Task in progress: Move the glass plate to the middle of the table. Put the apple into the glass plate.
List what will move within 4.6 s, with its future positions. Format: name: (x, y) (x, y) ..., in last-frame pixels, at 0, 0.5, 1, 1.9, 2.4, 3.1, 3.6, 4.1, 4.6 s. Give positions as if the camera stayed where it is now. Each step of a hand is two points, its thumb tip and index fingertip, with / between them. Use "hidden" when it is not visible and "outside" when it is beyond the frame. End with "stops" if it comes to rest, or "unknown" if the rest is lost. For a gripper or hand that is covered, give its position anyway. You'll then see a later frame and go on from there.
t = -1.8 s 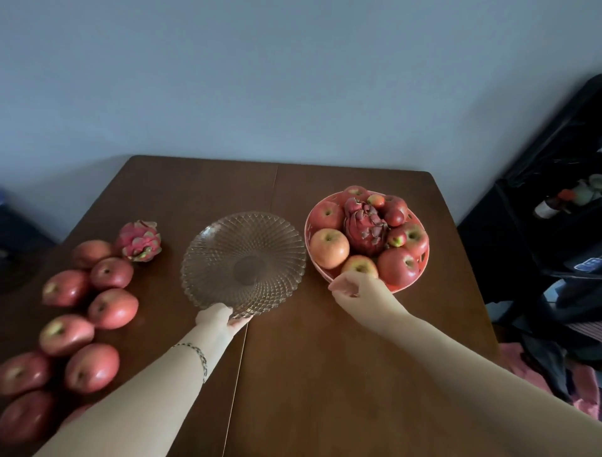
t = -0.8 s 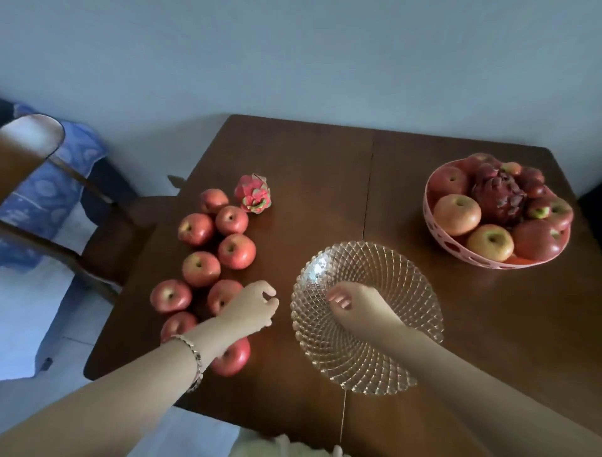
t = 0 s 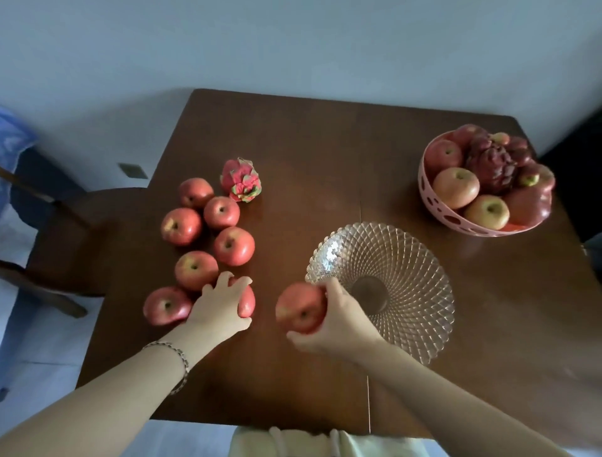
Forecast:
red apple: (301, 307) (376, 285) (376, 291) (398, 296) (382, 292) stops
red apple: (237, 299) (309, 277) (338, 282) (381, 270) (404, 249) (386, 250) stops
left hand: (250, 317)/(248, 276) (329, 298)/(306, 242) (357, 306)/(343, 254) (393, 296)/(390, 232) (396, 301)/(369, 271) (387, 298)/(375, 270) (388, 297)/(374, 270) (387, 289)/(362, 277) (259, 262)/(246, 231)
right hand: (288, 335)/(311, 293) (373, 309)/(376, 262) (370, 311)/(373, 274) (372, 275)/(371, 242) (390, 260)/(398, 233) (385, 257)/(373, 231) (383, 250)/(386, 231) (385, 244)/(396, 240) (328, 245)/(323, 223)

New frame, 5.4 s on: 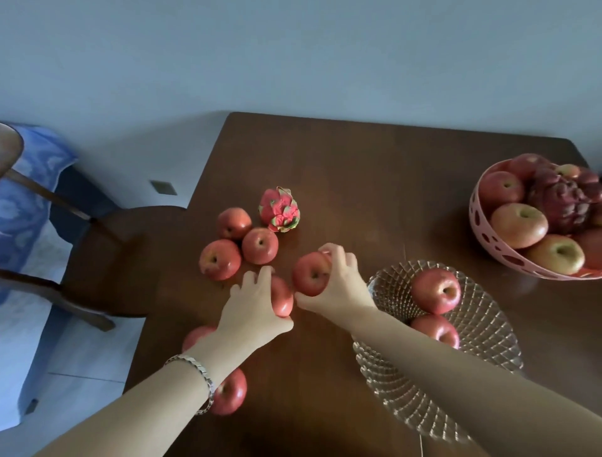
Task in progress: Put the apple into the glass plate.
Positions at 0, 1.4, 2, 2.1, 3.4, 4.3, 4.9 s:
red apple: (313, 273) (476, 314) stops
red-yellow apple: (274, 297) (484, 368) (480, 374) (481, 374) (491, 361) stops
red apple: (200, 340) (200, 340) (200, 340) (200, 340) (200, 340) (330, 323) (402, 366)
red apple: (225, 391) (225, 391) (225, 391) (225, 391) (225, 391) (417, 372) (445, 388)
left hand: (287, 319)/(273, 269) (487, 397)/(500, 319) (445, 343)/(419, 321) (444, 344)/(418, 322) (258, 331)/(231, 302) (356, 338)/(325, 286) (415, 391)/(403, 328)
right hand: (293, 297)/(317, 248) (461, 366)/(456, 335) (479, 364)/(487, 361) (481, 361)/(490, 351) (307, 374)/(302, 347) (402, 405)/(395, 331) outside/(451, 393)

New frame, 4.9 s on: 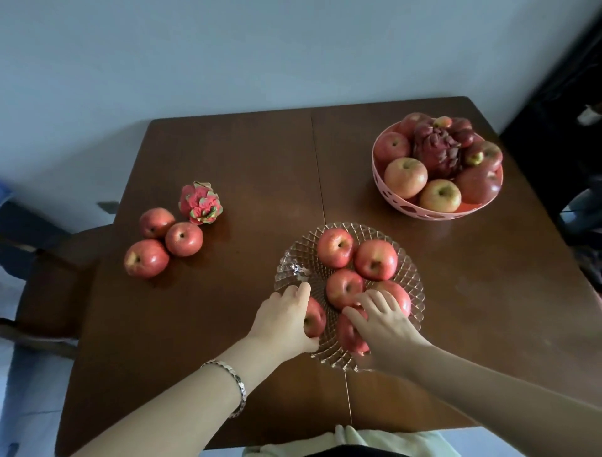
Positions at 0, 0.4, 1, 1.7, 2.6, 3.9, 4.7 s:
red apple: (309, 318) (322, 319) (321, 314) (323, 323) (313, 323) (320, 329) (332, 332)
red apple: (355, 331) (357, 331) (355, 330) (361, 331) (367, 335) stops
red apple: (146, 258) (146, 258) (146, 258) (146, 258) (146, 262) (266, 293) (304, 284)
left hand: (320, 336)/(308, 285) (336, 337)/(314, 295) (324, 334)/(317, 289) (340, 335)/(321, 304) (168, 271)/(136, 251) (286, 300)/(259, 267) (327, 286)/(292, 258)
right hand: (364, 383)/(358, 333) (367, 388)/(356, 337) (350, 346)/(342, 306) (346, 353)/(343, 304) (281, 281)/(278, 272) (327, 353)/(307, 301) (343, 335)/(339, 286)

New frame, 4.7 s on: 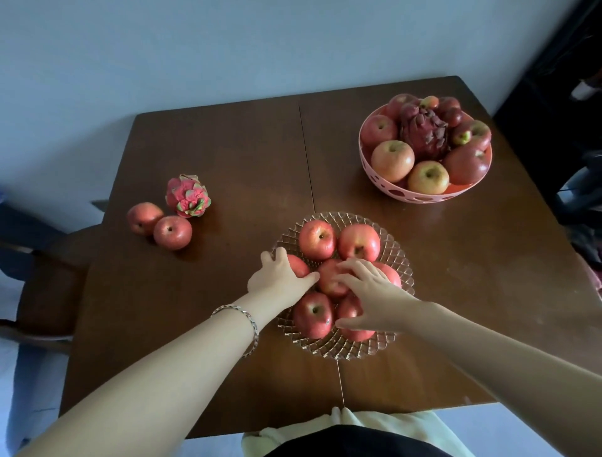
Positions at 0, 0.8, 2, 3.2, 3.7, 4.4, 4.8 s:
red apple: (145, 219) (145, 219) (156, 221) (319, 292) stops
red apple: (172, 233) (172, 233) (182, 240) (320, 247) (323, 242) (331, 252) (334, 251)
left hand: (315, 273)/(281, 247) (317, 284)/(282, 254) (168, 229)/(153, 203) (344, 307)/(307, 258) (340, 302)/(308, 255) (342, 301)/(304, 256) (341, 303)/(311, 256)
right hand: (332, 321)/(327, 272) (322, 321)/(317, 266) (181, 258)/(175, 221) (335, 266)/(298, 224) (325, 276)/(319, 216) (333, 275)/(317, 223) (329, 263)/(325, 227)

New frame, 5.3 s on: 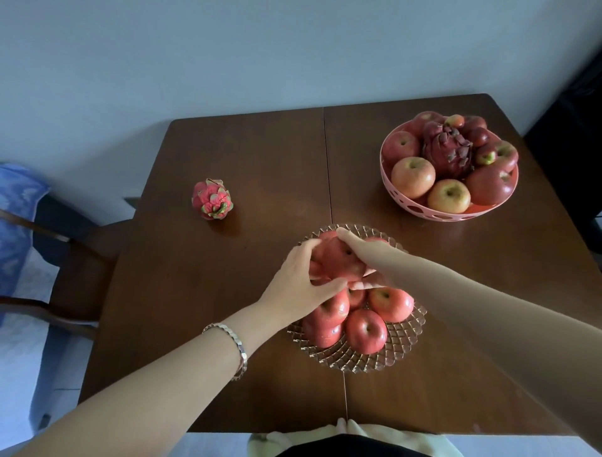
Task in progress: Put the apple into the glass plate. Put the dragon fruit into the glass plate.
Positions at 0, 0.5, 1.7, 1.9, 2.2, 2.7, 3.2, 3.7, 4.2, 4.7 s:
clear glass plate: (352, 298) (352, 298) (352, 298) (352, 298) (352, 298) (352, 298) (352, 298) (347, 299) (317, 217) (316, 187)
pink dragon fruit with green tips: (213, 199) (213, 199) (213, 198) (238, 193) (339, 202) (381, 286) (379, 294) (379, 291) (339, 199) (336, 170)
red apple: (326, 244) (326, 244) (326, 244) (326, 244) (326, 244) (326, 244) (326, 244) (326, 244) (291, 172) (292, 148)
red apple: (376, 248) (376, 248) (376, 248) (376, 248) (376, 248) (376, 248) (376, 248) (376, 248) (329, 172) (326, 146)
red-yellow apple: (391, 302) (391, 302) (391, 302) (391, 302) (391, 302) (391, 302) (391, 302) (391, 302) (358, 210) (354, 180)
red apple: (322, 331) (322, 331) (322, 331) (322, 331) (322, 331) (322, 331) (322, 331) (322, 331) (297, 238) (297, 203)
red apple: (366, 331) (366, 331) (366, 331) (366, 331) (366, 331) (366, 331) (366, 331) (366, 331) (335, 240) (332, 207)
red apple: (302, 274) (302, 274) (302, 274) (302, 274) (302, 274) (302, 274) (302, 274) (302, 274) (274, 195) (276, 168)
red apple: (328, 305) (328, 305) (328, 305) (328, 305) (328, 305) (328, 305) (328, 305) (328, 305) (295, 218) (295, 184)
red apple: (343, 260) (336, 257) (343, 266) (343, 266) (343, 266) (339, 258) (337, 260) (335, 261) (300, 186) (300, 158)
left hand: (345, 280)/(328, 241) (347, 275)/(335, 236) (227, 188)/(200, 193) (249, 182)/(229, 179) (360, 216)/(330, 168) (343, 274)/(356, 248) (353, 274)/(322, 224) (337, 269)/(285, 246) (299, 182)/(255, 178) (298, 151)/(255, 155)
right hand: (332, 228)/(338, 259) (337, 240)/(341, 251) (282, 198)/(283, 199) (282, 185)/(285, 185) (325, 188)/(336, 185) (364, 266)/(395, 264) (379, 255)/(410, 249) (382, 271)/(412, 266) (342, 165)/(365, 188) (340, 136)/(357, 168)

